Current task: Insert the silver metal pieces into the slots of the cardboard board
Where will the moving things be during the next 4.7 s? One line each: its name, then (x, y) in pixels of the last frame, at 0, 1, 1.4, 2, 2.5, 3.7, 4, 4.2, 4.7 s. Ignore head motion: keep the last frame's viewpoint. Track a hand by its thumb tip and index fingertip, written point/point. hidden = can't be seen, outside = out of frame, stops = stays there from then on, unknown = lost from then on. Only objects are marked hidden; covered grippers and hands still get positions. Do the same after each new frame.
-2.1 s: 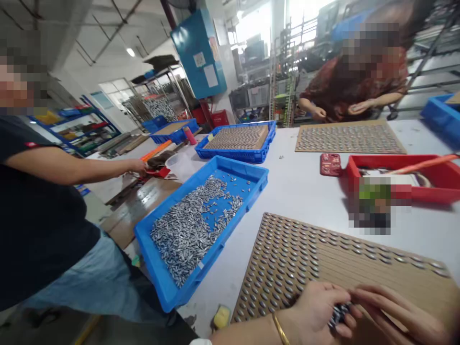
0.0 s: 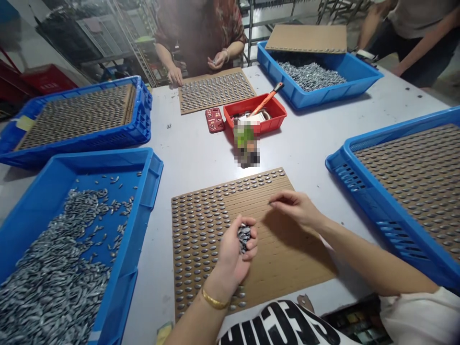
handful of silver metal pieces: (244, 238) (254, 245) (252, 246) (253, 247) (255, 241) (257, 248) (269, 266) (270, 274) (276, 283)
blue slotted basket with filled board: (417, 187) (417, 187) (417, 187) (417, 187) (417, 187) outside outside outside (433, 215)
left hand: (244, 216)/(253, 223) (257, 228)/(263, 224) (255, 228)/(255, 228) (255, 225)/(255, 234) (260, 228)/(263, 222) (262, 232)/(263, 228) (276, 250)/(276, 244) (278, 258)/(279, 252) (287, 269)/(285, 260)
right hand: (273, 204)/(271, 203) (278, 180)/(274, 180) (268, 215)/(265, 216) (264, 233)/(256, 231) (283, 196)/(276, 195) (397, 227)/(415, 215) (419, 247)/(428, 248) (424, 263)/(432, 264) (418, 304)/(419, 298)

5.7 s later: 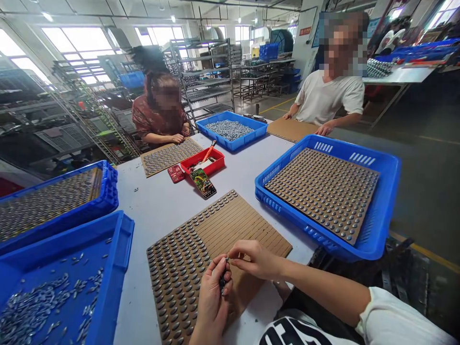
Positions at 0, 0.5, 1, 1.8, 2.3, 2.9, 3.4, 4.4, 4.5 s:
handful of silver metal pieces: (223, 280) (223, 283) (244, 304) (187, 298) (192, 300) (193, 299) (194, 295) stops
left hand: (226, 260)/(224, 258) (226, 260)/(225, 262) (250, 278)/(248, 282) (184, 276)/(192, 277) (190, 280)/(195, 280) (190, 279)/(194, 284) (187, 277)/(197, 271) (189, 276)/(193, 277) (189, 275)/(195, 277)
right hand: (233, 264)/(230, 262) (232, 264)/(228, 265) (255, 283)/(252, 283) (214, 238)/(214, 238) (201, 230)/(201, 232) (202, 230)/(203, 233) (194, 277)/(192, 280) (206, 225)/(206, 229) (206, 225)/(206, 229)

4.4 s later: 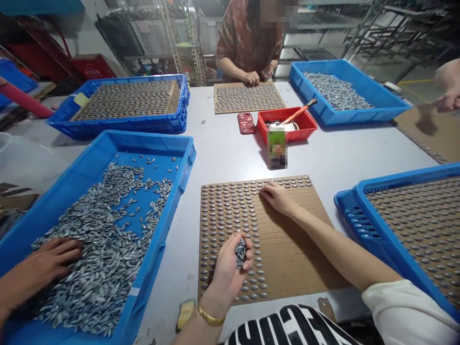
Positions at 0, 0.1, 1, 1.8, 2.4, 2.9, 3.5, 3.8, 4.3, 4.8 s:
handful of silver metal pieces: (241, 252) (242, 254) (241, 253) (235, 251) (241, 253) (242, 254) (244, 255) (246, 256) (249, 256) (249, 264)
left hand: (242, 235)/(244, 237) (243, 234)/(246, 238) (240, 235)/(242, 232) (235, 232)/(239, 233) (242, 236)/(245, 236) (244, 238)/(246, 237) (248, 243)/(249, 235) (249, 241)/(251, 239) (255, 244)/(255, 238) (258, 245)/(260, 241)
right hand: (263, 192)/(260, 195) (263, 192)/(260, 195) (249, 239)/(246, 242) (278, 195)/(276, 196) (270, 192)/(267, 193) (271, 193)/(268, 195) (256, 240)/(246, 239) (266, 232)/(262, 235) (279, 191)/(276, 191) (279, 190)/(276, 192)

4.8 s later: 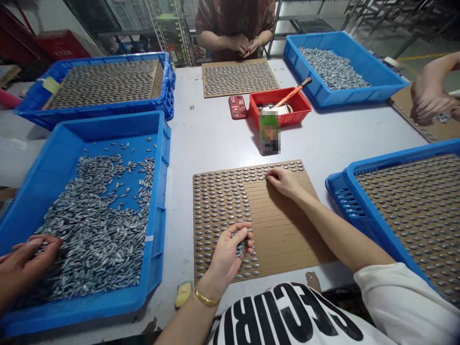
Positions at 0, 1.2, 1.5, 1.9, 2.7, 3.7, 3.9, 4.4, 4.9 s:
handful of silver metal pieces: (240, 247) (261, 243) (258, 223) (259, 235) (254, 232) (257, 235) (257, 236) (261, 236) (265, 234)
left hand: (248, 229)/(250, 226) (277, 235)/(269, 232) (264, 206)/(267, 209) (264, 217)/(267, 220) (253, 214)/(257, 218) (258, 219)/(264, 219) (260, 222)/(265, 217) (265, 218)/(266, 222) (271, 216)/(268, 217)
right hand: (270, 177)/(267, 179) (279, 236)/(274, 239) (294, 196)/(288, 195) (283, 181)/(275, 177) (288, 179)/(285, 178) (277, 175)/(275, 177) (277, 175)/(275, 177) (278, 177)/(275, 175) (272, 216)/(266, 217)

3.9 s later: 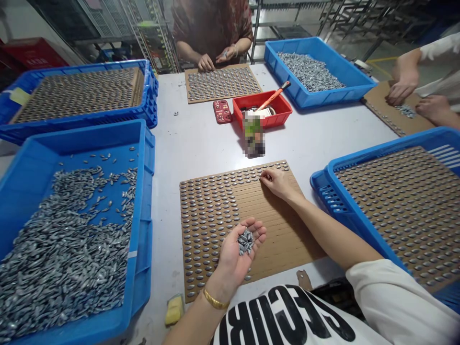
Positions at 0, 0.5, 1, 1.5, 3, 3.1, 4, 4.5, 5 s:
handful of silver metal pieces: (245, 241) (249, 242) (252, 239) (256, 234) (256, 230) (256, 226) (260, 226) (250, 220) (260, 226)
left hand: (247, 227)/(252, 221) (251, 223)/(253, 227) (258, 221)/(255, 221) (261, 212)/(260, 217) (265, 215)/(260, 214) (265, 211)/(260, 210) (269, 210)/(267, 215) (249, 205)/(255, 205) (264, 211)/(263, 215)
right hand: (264, 178)/(262, 179) (264, 180)/(261, 178) (258, 221)/(253, 222) (263, 218)/(258, 217) (272, 180)/(267, 178) (268, 196)/(264, 194) (270, 209)/(266, 211) (286, 178)/(283, 177) (277, 175)/(273, 176)

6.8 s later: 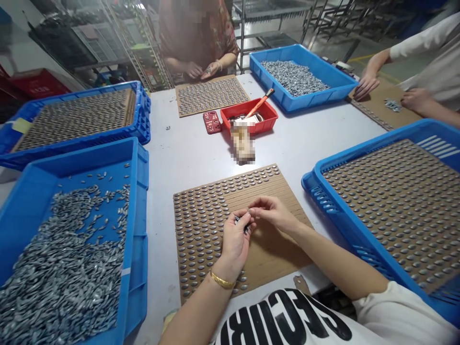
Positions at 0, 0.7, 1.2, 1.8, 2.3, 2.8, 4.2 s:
handful of silver metal pieces: (245, 226) (247, 225) (252, 231) (252, 231) (251, 230) (247, 229) (232, 244)
left hand: (251, 214)/(247, 212) (247, 215)/(251, 210) (257, 218)/(256, 213) (258, 218)/(256, 217) (257, 216)/(253, 215) (247, 219)/(249, 213) (231, 227)/(235, 222)
right hand: (251, 211)/(248, 207) (266, 194)/(260, 192) (274, 178)/(272, 177) (273, 176)/(272, 177) (260, 219)/(256, 217) (283, 177)/(280, 176) (243, 229)/(235, 231)

